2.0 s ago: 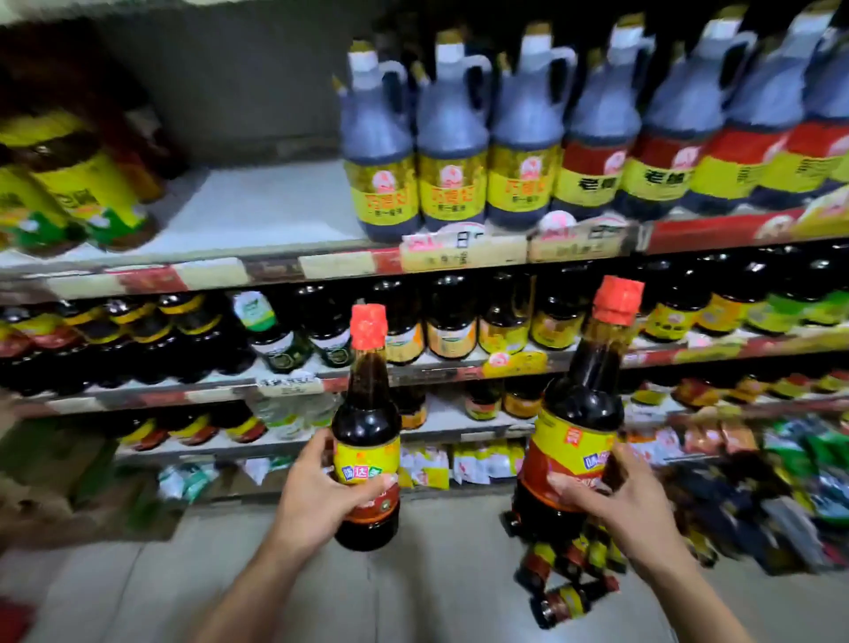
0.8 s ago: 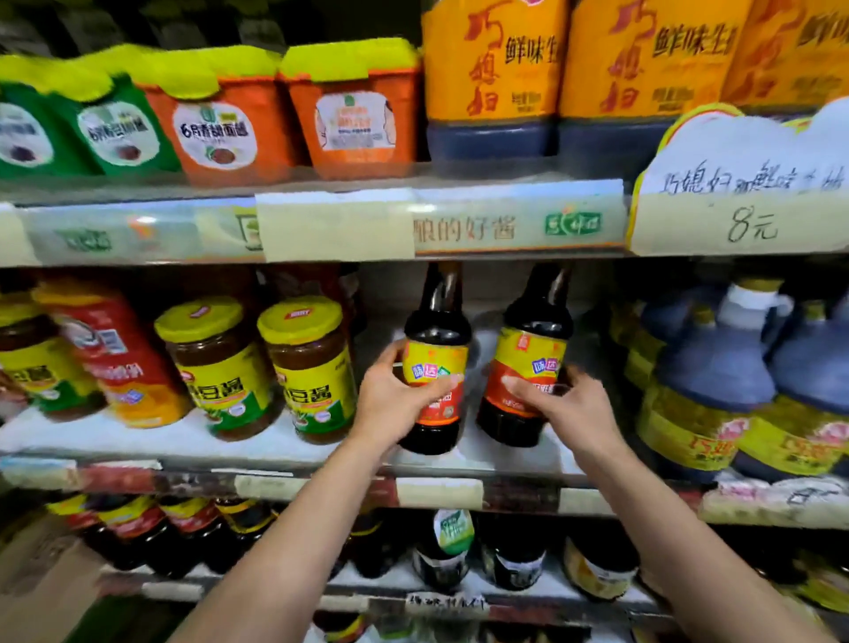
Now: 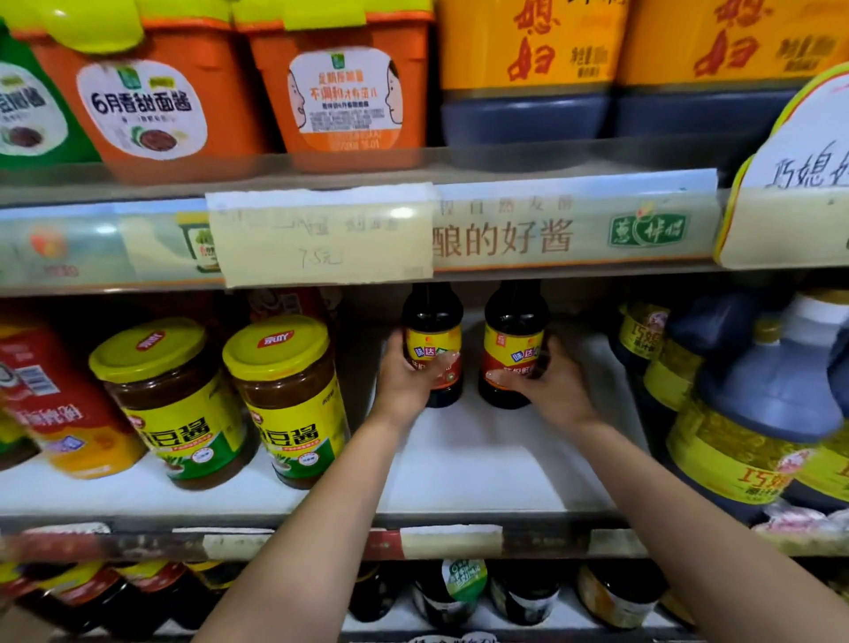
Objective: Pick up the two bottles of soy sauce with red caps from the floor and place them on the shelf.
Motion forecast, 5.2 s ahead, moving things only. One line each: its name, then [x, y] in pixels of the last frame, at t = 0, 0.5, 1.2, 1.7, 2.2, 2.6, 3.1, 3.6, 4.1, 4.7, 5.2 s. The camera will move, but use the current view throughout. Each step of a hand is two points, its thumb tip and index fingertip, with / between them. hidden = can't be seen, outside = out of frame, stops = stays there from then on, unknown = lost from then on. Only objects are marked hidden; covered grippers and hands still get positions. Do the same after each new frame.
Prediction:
red-capped soy sauce bottle: [432, 345] [430, 315] [407, 281] [407, 284] [419, 300] stops
red-capped soy sauce bottle: [513, 342] [495, 315] [473, 278] [472, 281] [480, 297] stops
left hand: [456, 357]/[427, 328] [451, 370]/[423, 336] [420, 339]/[392, 317] [423, 338]/[390, 317] [519, 439]/[520, 425] outside outside outside outside outside outside
right hand: [489, 378]/[520, 341] [472, 372]/[499, 329] [451, 339]/[482, 298] [452, 341]/[486, 298] [592, 496]/[591, 470] unknown

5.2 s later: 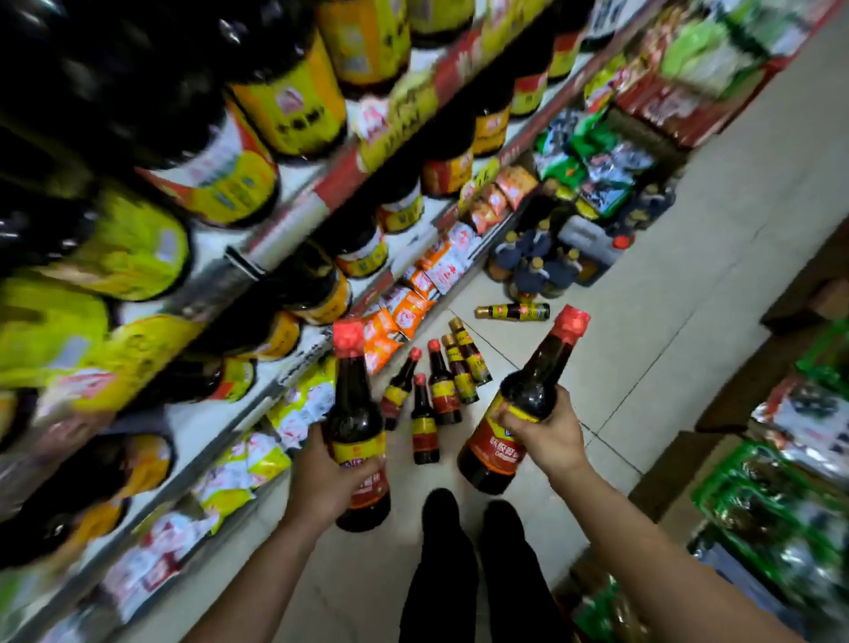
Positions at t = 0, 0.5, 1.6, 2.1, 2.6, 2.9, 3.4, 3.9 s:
red-capped soy sauce bottle: [356, 435] outside hidden hidden hidden hidden hidden hidden
red-capped soy sauce bottle: [520, 408] [372, 523] hidden hidden hidden hidden hidden hidden
left hand: [386, 459]/[350, 423] outside unknown
right hand: [495, 416]/[527, 384] [310, 588]/[346, 429] unknown

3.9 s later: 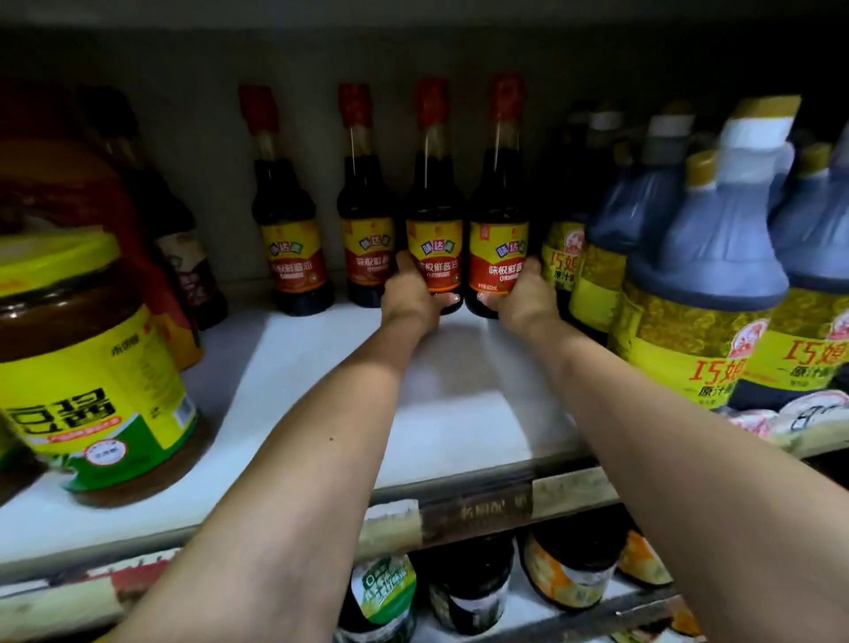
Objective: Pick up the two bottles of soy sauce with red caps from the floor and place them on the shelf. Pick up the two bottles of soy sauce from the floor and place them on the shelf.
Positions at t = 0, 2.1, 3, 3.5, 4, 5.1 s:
left hand: [455, 294]/[415, 262] outside outside outside outside outside

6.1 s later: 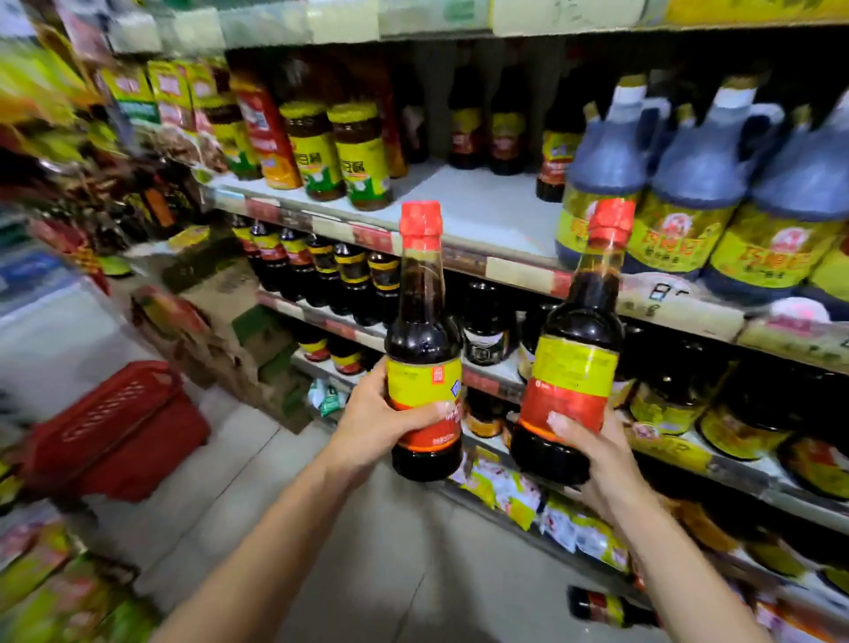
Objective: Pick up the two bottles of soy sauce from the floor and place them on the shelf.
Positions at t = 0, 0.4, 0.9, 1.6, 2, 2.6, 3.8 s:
red-capped soy sauce bottle: [424, 361] [368, 255] [395, 178] [447, 160] [451, 164] [445, 166] [456, 149]
red-capped soy sauce bottle: [572, 361] [481, 262] [450, 183] [495, 168] [504, 174] [506, 178] [504, 155]
left hand: [449, 417]/[432, 366] [384, 300]/[374, 261] [401, 208]/[399, 185] [449, 182]/[448, 155] [444, 184]/[451, 150] [436, 199]/[435, 162] [454, 178]/[442, 154]
right hand: [546, 436]/[538, 384] [471, 298]/[460, 289] [435, 185]/[438, 203] [456, 179]/[501, 158] [460, 183]/[515, 167] [467, 210]/[506, 181] [470, 179]/[506, 163]

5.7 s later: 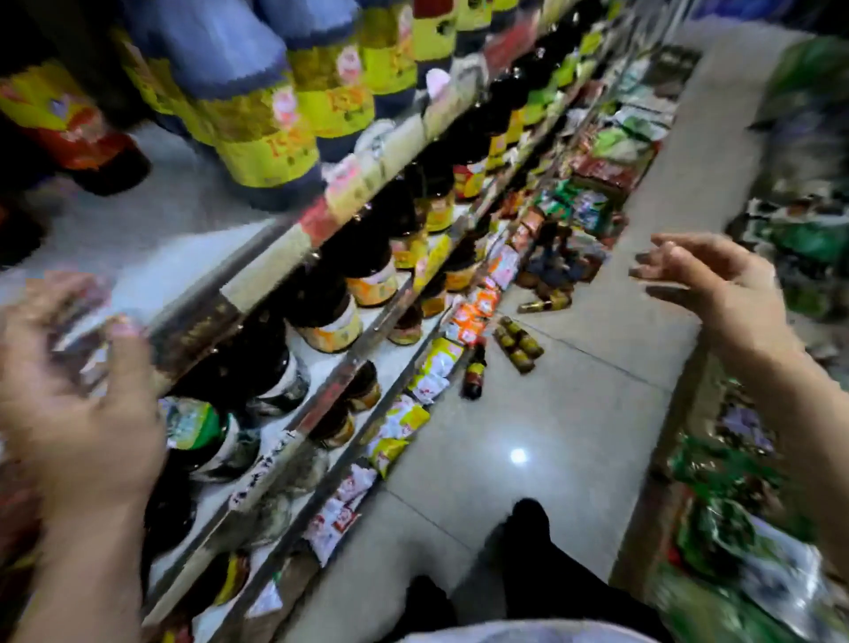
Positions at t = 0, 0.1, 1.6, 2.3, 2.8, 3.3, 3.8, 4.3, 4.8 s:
red-capped soy sauce bottle: [475, 371] [475, 371] [477, 366] [483, 369] [499, 324] [529, 244] [600, 54] [557, 140] [420, 601]
slim gold-capped sesame oil bottle: [513, 350] [513, 350] [502, 367] [504, 374] [523, 322] [552, 242] [603, 102] [514, 110] [451, 160]
right hand: [677, 241]/[652, 242] [761, 270]/[739, 272] [523, 358]/[526, 351] [520, 358]/[524, 350] unknown

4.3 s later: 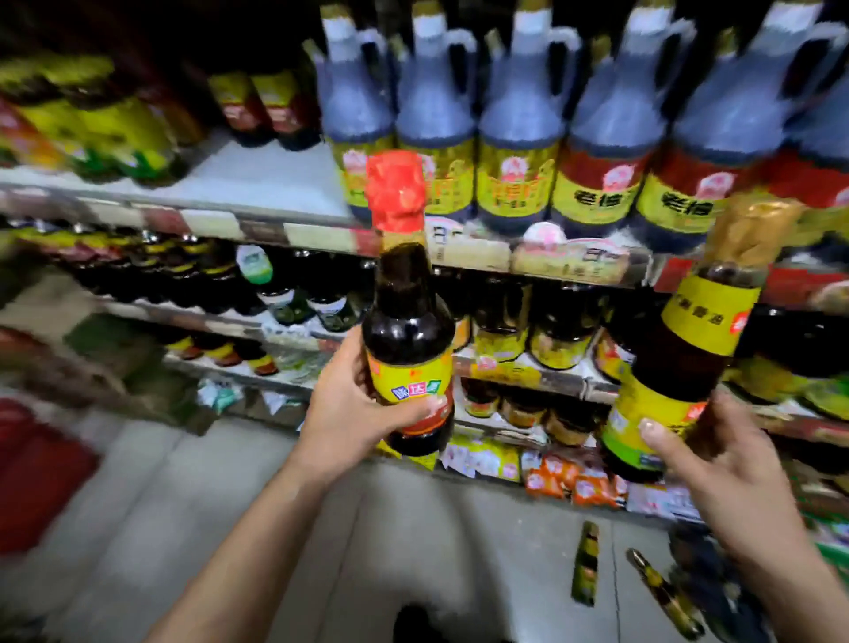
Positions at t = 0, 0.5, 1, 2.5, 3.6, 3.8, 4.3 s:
red-capped soy sauce bottle: [407, 331] outside outside [197, 116] [200, 116] [200, 115] [187, 115]
slim gold-capped sesame oil bottle: [687, 347] [316, 308] [252, 183] [245, 116] [245, 114] [244, 113] [236, 113]
left hand: [441, 415]/[412, 338] [70, 397]/[12, 328] [38, 231]/outside [209, 177]/[194, 122] [208, 175]/[195, 134] [208, 175]/[195, 133] [192, 170]/[179, 133]
right hand: [634, 420]/[649, 374] [301, 348]/[309, 324] [243, 254]/[228, 224] [217, 166]/[259, 130] [225, 176]/[258, 146] [223, 177]/[258, 148] [214, 175]/[253, 137]

